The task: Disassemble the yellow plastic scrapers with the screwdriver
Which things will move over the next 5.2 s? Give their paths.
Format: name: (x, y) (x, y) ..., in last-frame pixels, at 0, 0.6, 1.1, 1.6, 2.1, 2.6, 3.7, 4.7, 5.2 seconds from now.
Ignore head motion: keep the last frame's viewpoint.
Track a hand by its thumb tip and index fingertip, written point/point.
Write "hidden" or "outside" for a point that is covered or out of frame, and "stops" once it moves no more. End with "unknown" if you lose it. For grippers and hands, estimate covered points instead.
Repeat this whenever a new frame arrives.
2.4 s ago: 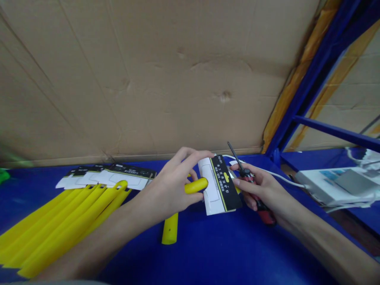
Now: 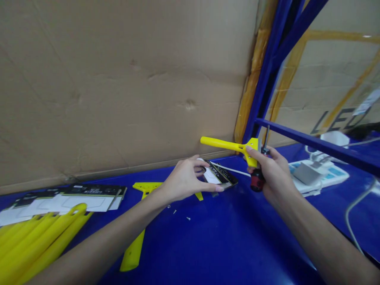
red and black screwdriver: (260, 165) (260, 163) (262, 162) (261, 163) (261, 163) (259, 164) (230, 186) (235, 181) (236, 180)
yellow plastic scraper: (232, 146) (231, 146) (232, 146) (230, 147) (231, 147) (230, 148) (196, 169) (203, 165) (204, 165)
black and white packaging sleeve: (213, 175) (223, 179) (226, 183) (225, 175) (230, 181) hidden (216, 181) stops
small silver screw: (188, 219) (188, 219) (188, 219) (188, 219) (188, 219) (188, 219) (188, 219) (180, 207) (176, 200)
left hand: (223, 190)/(215, 170) (228, 191)/(223, 182) (228, 192)/(229, 185) (224, 189)/(232, 186) (229, 195)/(242, 192) unknown
right hand: (241, 146)/(252, 147) (242, 145)/(253, 146) (242, 145)/(253, 146) (240, 147)/(252, 146) (243, 146)/(253, 146) (240, 147)/(251, 147) (207, 169)/(216, 167) (215, 164)/(222, 164) (216, 163)/(223, 163)

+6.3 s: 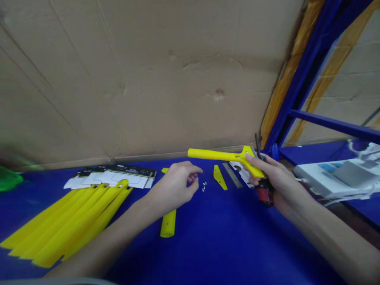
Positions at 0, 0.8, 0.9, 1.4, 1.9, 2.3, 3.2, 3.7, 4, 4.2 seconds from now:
red and black screwdriver: (262, 174) (223, 180) (225, 184) (223, 189) (225, 184) (226, 184) (225, 178) (225, 175) (227, 171) (230, 173)
yellow plastic scraper: (224, 156) (139, 207) (139, 207) (138, 213) (143, 210) (141, 214) (148, 222) (147, 222) (153, 221) (157, 224)
metal scraper blade: hidden (169, 158) (168, 158) (163, 165) (170, 163) (168, 164) (167, 159) (167, 162) (172, 163) (178, 166)
left hand: (196, 179)/(204, 174) (164, 178)/(165, 181) (162, 176)/(164, 182) (160, 178)/(154, 208) (164, 181)/(163, 205) (164, 181)/(162, 204) (172, 179)/(172, 197) (169, 179)/(172, 190) (174, 181)/(178, 199) (180, 181)/(183, 204)
right hand: (239, 155)/(245, 158) (208, 172)/(208, 162) (211, 181)/(212, 163) (223, 197)/(219, 178) (225, 190)/(221, 181) (226, 189)/(223, 180) unknown

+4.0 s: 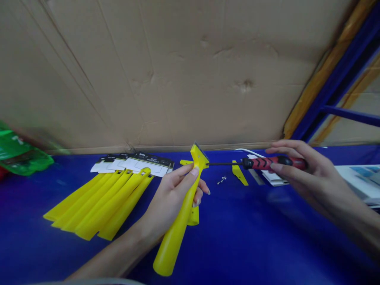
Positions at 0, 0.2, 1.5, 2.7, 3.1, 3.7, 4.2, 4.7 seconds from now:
red and black screwdriver: (256, 164) (259, 166) (273, 161) (277, 159) (273, 159) (278, 162) (280, 159) (287, 151)
yellow plastic scraper: (185, 206) (189, 209) (198, 202) (199, 203) (197, 203) (197, 202) (204, 188) (191, 201)
metal scraper blade: (202, 151) (207, 155) (218, 158) (221, 160) (218, 159) (222, 158) (235, 184) (225, 162)
left hand: (205, 169)/(207, 187) (210, 169)/(212, 192) (214, 167)/(219, 186) (218, 169)/(220, 188) (212, 168)/(218, 184) (218, 169)/(221, 187) (214, 189)/(223, 187) (217, 172)/(215, 163)
right hand: (271, 160)/(273, 146) (279, 150)/(274, 149) (290, 152)/(291, 146) (293, 151)/(297, 145) (290, 151)/(292, 144) (296, 149)/(301, 142) (298, 143)/(304, 145) (305, 141)/(312, 145)

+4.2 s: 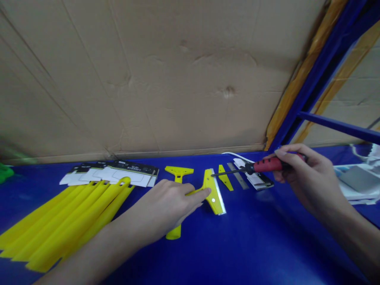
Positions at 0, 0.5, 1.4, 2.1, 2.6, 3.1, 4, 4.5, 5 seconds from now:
red and black screwdriver: (260, 166) (267, 158) (259, 165) (260, 165) (258, 165) (266, 170) (264, 165) (259, 165) (259, 163)
yellow plastic scraper: (187, 198) (173, 213) (175, 212) (176, 212) (178, 216) (185, 226) (184, 229) (181, 226) (180, 225)
metal scraper blade: (218, 192) (209, 169) (212, 173) (212, 173) (209, 171) (209, 172) (210, 172) (207, 170) (205, 168)
left hand: (197, 199)/(207, 196) (199, 181)/(200, 169) (202, 181)/(209, 180) (202, 182)/(208, 179) (202, 182)/(205, 177) (206, 186)/(209, 182) (206, 189)/(205, 179) (203, 184)/(199, 173) (202, 183)/(199, 173)
right hand: (275, 151)/(281, 152) (282, 148)/(288, 151) (278, 151)/(284, 151) (278, 151)/(285, 150) (275, 158)/(277, 150) (296, 154)/(282, 154) (298, 155)/(294, 146) (290, 154)/(287, 147) (286, 157)/(285, 139)

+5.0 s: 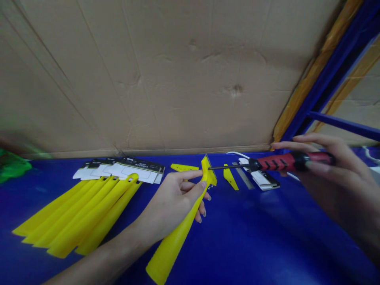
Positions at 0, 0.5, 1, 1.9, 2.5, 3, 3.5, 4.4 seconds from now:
red and black screwdriver: (267, 163) (270, 164) (273, 167) (278, 170) (273, 167) (279, 168) (275, 169) (269, 171)
yellow plastic scraper: (186, 222) (185, 226) (188, 228) (191, 226) (190, 226) (193, 224) (195, 193) (194, 189)
metal scraper blade: (211, 167) (217, 172) (220, 176) (226, 178) (224, 179) (226, 180) (222, 167) (220, 173)
left hand: (208, 181)/(205, 172) (214, 183)/(215, 181) (221, 189)/(218, 191) (219, 189)/(221, 194) (216, 189)/(220, 196) (223, 189)/(222, 194) (207, 185)/(215, 176) (198, 191)/(211, 179)
right hand: (296, 158)/(295, 140) (293, 162)/(301, 142) (291, 165)/(305, 144) (297, 157)/(304, 147) (291, 163)/(303, 141) (297, 160)/(307, 148) unknown

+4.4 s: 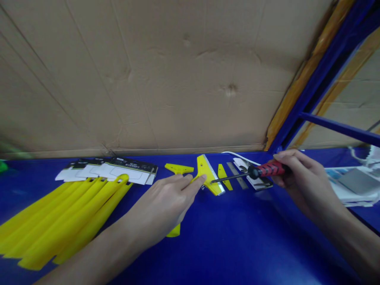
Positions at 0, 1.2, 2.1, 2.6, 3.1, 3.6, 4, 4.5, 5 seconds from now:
red and black screwdriver: (262, 171) (240, 174) (250, 170) (260, 165) (249, 168) (251, 168) (236, 174) (232, 175) (233, 177)
yellow plastic scraper: (187, 190) (172, 207) (172, 207) (177, 197) (205, 186) (203, 184) (194, 172) (165, 192) (165, 201)
metal scraper blade: (214, 173) (220, 179) (226, 173) (243, 169) (239, 172) (239, 174) hidden hidden hidden
yellow plastic clamp plate: hidden (226, 190) (218, 172) (214, 167) (229, 181) (227, 187) (225, 177) (221, 176) (221, 176)
left hand: (191, 192)/(205, 179) (204, 188)/(204, 190) (208, 194)/(197, 197) (206, 193)/(201, 181) (206, 189)/(227, 172) (205, 188)/(222, 185) (200, 176)/(210, 168) (178, 173)/(180, 150) (180, 176)/(177, 162)
right hand: (271, 153)/(279, 161) (218, 190)/(227, 192) (229, 176)/(233, 182) (245, 172)/(249, 177) (240, 175)/(250, 181) (245, 175)/(248, 180) (233, 184)/(233, 180) (227, 182)/(231, 181) (226, 183)/(229, 183)

